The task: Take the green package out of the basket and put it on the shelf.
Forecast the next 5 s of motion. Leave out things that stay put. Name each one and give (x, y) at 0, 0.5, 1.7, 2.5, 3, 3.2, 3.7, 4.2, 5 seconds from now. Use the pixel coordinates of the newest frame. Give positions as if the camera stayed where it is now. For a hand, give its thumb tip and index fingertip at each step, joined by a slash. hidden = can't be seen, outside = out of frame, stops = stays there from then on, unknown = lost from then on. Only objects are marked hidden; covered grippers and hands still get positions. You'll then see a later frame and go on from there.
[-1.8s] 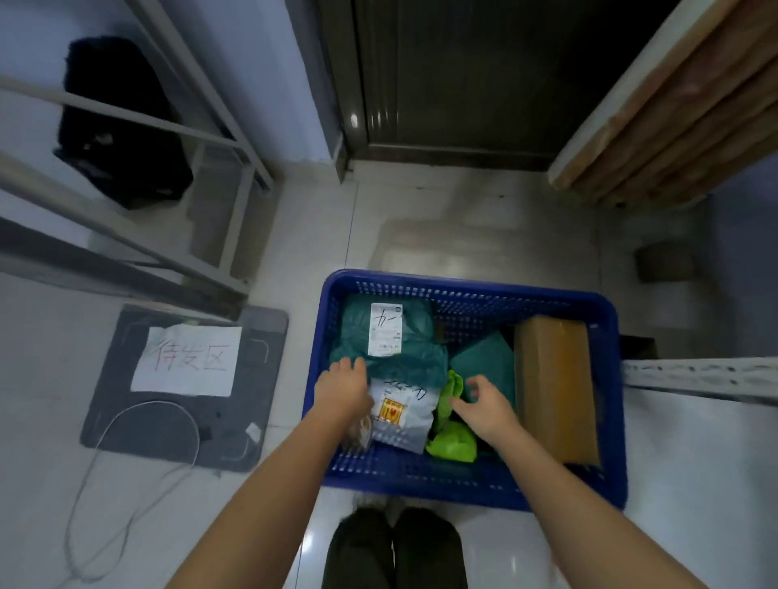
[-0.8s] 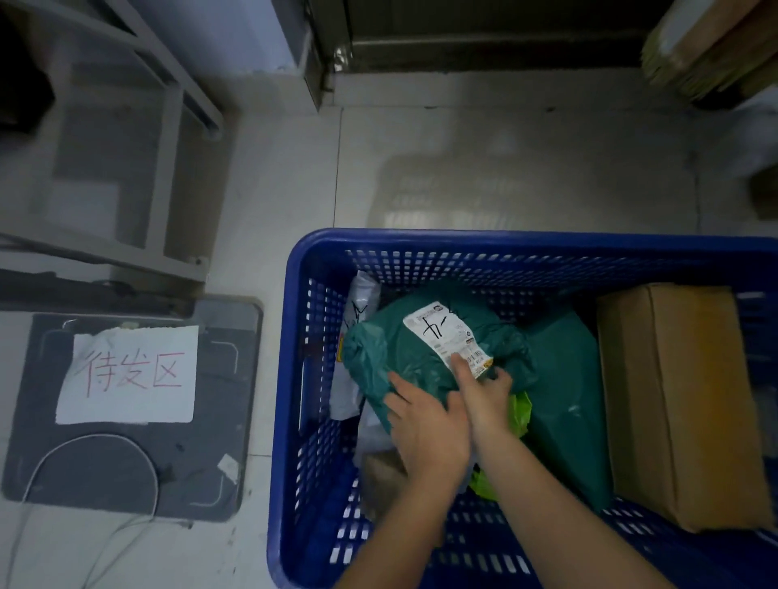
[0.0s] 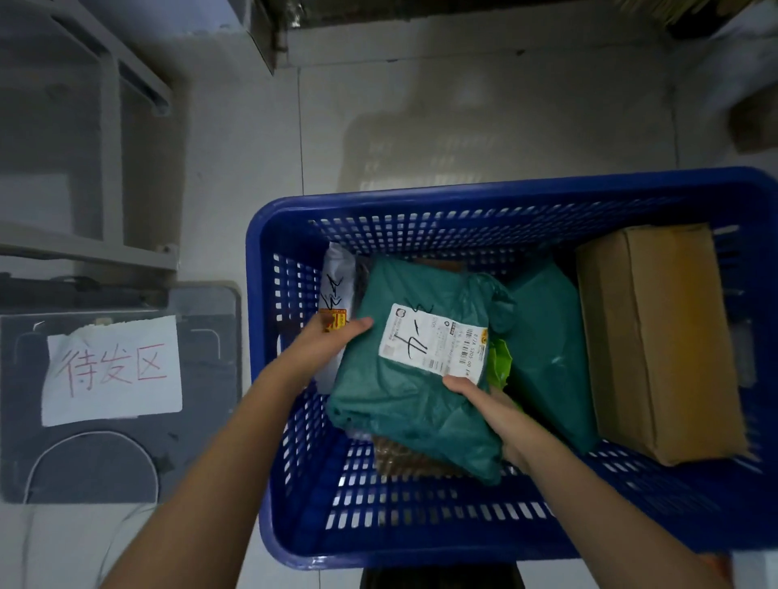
green plastic package marked 3-4: (419, 364) (447, 380) hidden hidden hidden hidden hidden hidden hidden
left hand: (378, 315)/(345, 321) (403, 374)/(404, 365) unknown
right hand: (440, 380)/(441, 371) (521, 384)/(534, 360) unknown

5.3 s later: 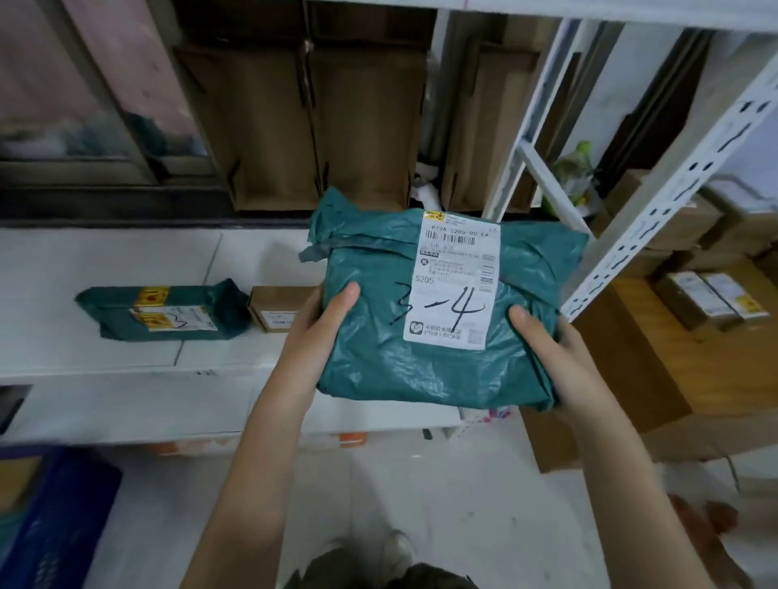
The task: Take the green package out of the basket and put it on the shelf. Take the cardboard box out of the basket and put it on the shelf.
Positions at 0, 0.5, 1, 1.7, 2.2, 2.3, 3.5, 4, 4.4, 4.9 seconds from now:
green plastic package marked 3-4: (440, 308) (428, 198) outside outside outside outside hidden hidden hidden hidden
left hand: (359, 282)/(360, 272) (284, 170)/(263, 136) unknown
right hand: (512, 308)/(507, 294) (576, 221)/(548, 150) unknown

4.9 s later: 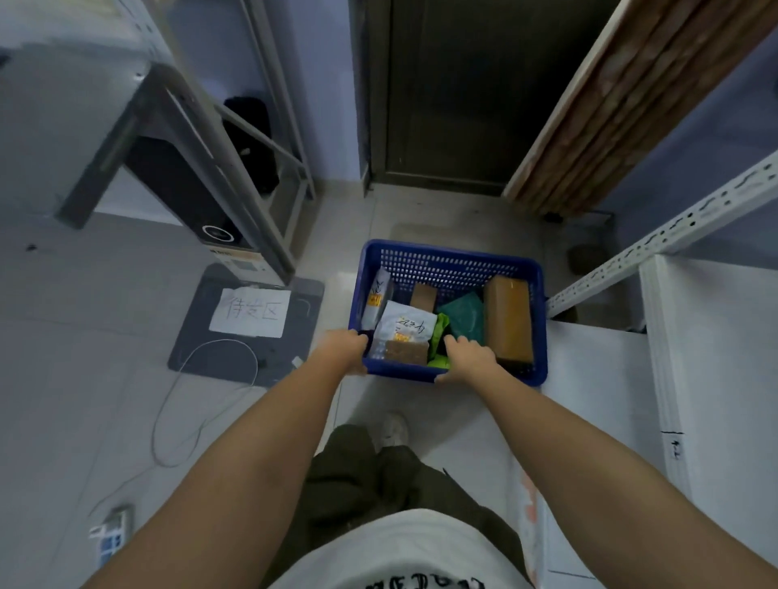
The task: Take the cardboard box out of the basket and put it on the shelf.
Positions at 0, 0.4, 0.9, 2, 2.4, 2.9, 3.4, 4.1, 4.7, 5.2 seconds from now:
small cardboard box marked 4-4: (406, 352) (406, 352) (406, 352) (402, 331) (393, 332) (405, 325) (437, 269) (528, 278) (603, 396) outside
left hand: (366, 363)/(359, 339) (369, 325)/(364, 309) (397, 317)/(385, 321) (388, 319)/(382, 332) (380, 317)/(373, 318) (398, 304)/(398, 304) (417, 282)/(413, 279) (502, 278)/(505, 274) (583, 372)/(604, 370) outside
right hand: (433, 378)/(449, 341) (443, 344)/(464, 325) (442, 326)/(450, 329) (423, 330)/(421, 333) (422, 326)/(419, 328) (408, 330)/(409, 327) (445, 286)/(447, 286) (539, 296)/(540, 283) (594, 416)/(622, 424) outside

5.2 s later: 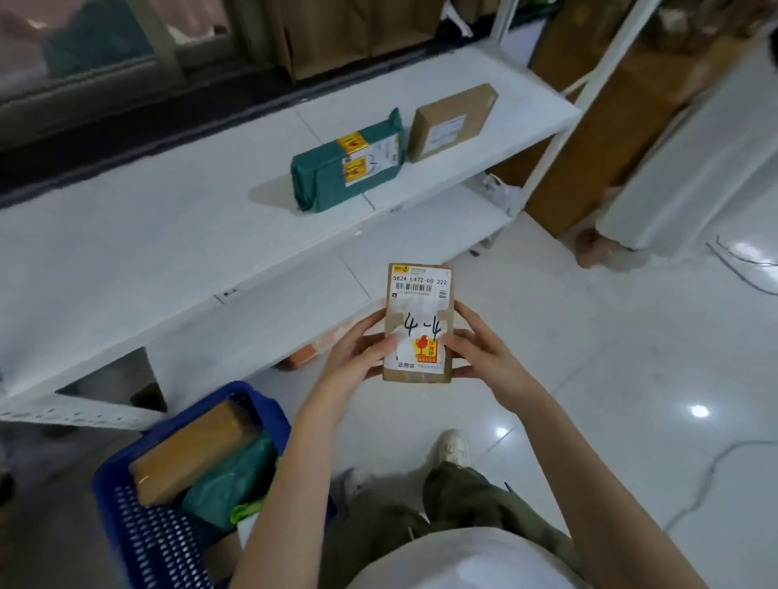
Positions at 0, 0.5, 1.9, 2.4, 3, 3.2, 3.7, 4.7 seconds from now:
small cardboard box marked 4-4: (418, 323) (575, 271) (579, 105) (559, 88) (543, 47) (533, 50) (504, 84) (490, 97)
left hand: (401, 333)/(393, 309) (566, 276)/(557, 254) (579, 102)/(565, 97) (569, 76)/(549, 84) (557, 27)/(539, 13) (547, 24)/(522, 6) (516, 69)/(498, 52) (501, 86)/(477, 66)
right hand: (444, 335)/(447, 298) (606, 284)/(614, 252) (607, 97)/(599, 83) (590, 76)/(570, 70) (571, 50)/(555, 39) (560, 54)/(545, 40) (524, 92)/(513, 78) (510, 101)/(498, 88)

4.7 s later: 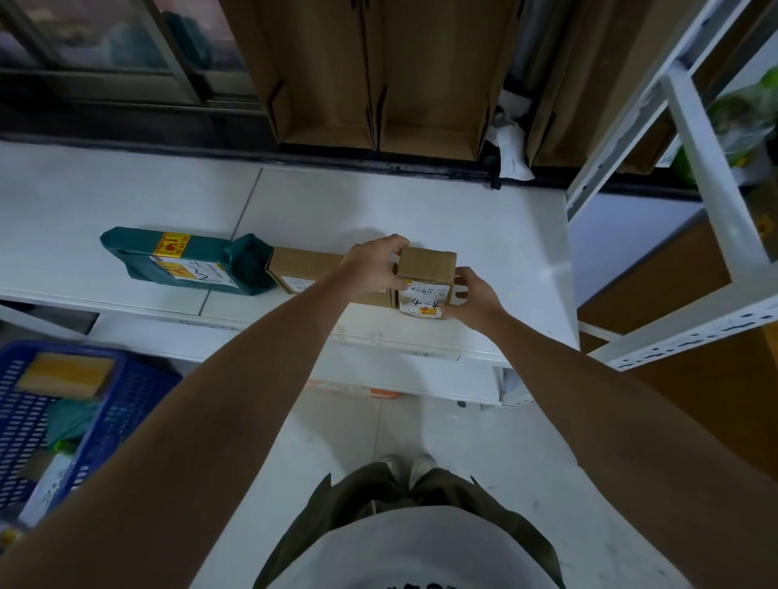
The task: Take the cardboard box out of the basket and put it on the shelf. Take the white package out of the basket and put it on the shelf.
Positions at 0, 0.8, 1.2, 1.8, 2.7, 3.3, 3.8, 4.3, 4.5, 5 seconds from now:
white flat package marked 4-2: (46, 488) (46, 488) (46, 488) (46, 488) (46, 488) (46, 488) (46, 488) (46, 488) (46, 488) (63, 494)
left hand: (406, 287)/(406, 241) (320, 424)/(289, 397) (289, 498)/(250, 474) outside outside outside outside outside outside (53, 530)/(65, 536)
right hand: (440, 307)/(449, 278) (363, 407)/(354, 374) (319, 453)/(291, 426) (205, 543)/(174, 516) outside outside outside outside outside (84, 478)/(87, 477)

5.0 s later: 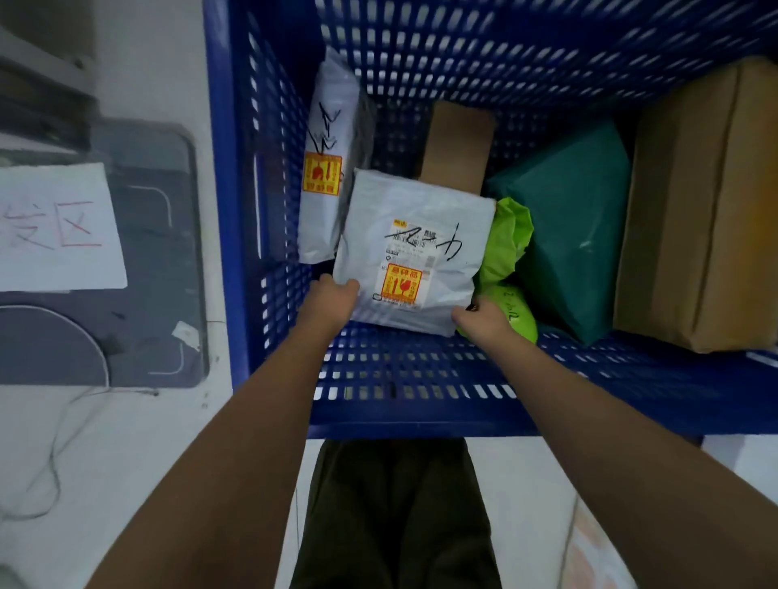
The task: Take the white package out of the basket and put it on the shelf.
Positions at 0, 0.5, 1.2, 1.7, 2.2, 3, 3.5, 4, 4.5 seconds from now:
white flat package marked 4-2: (411, 254) (411, 267) (444, 285) (626, 251) hidden hidden hidden hidden hidden
left hand: (353, 281)/(340, 288) (361, 258)/(334, 265) (453, 376)/(409, 329) (369, 336)/(390, 310) unknown
right hand: (453, 312)/(454, 314) (442, 309)/(475, 305) (511, 324)/(507, 294) outside/(709, 255) unknown

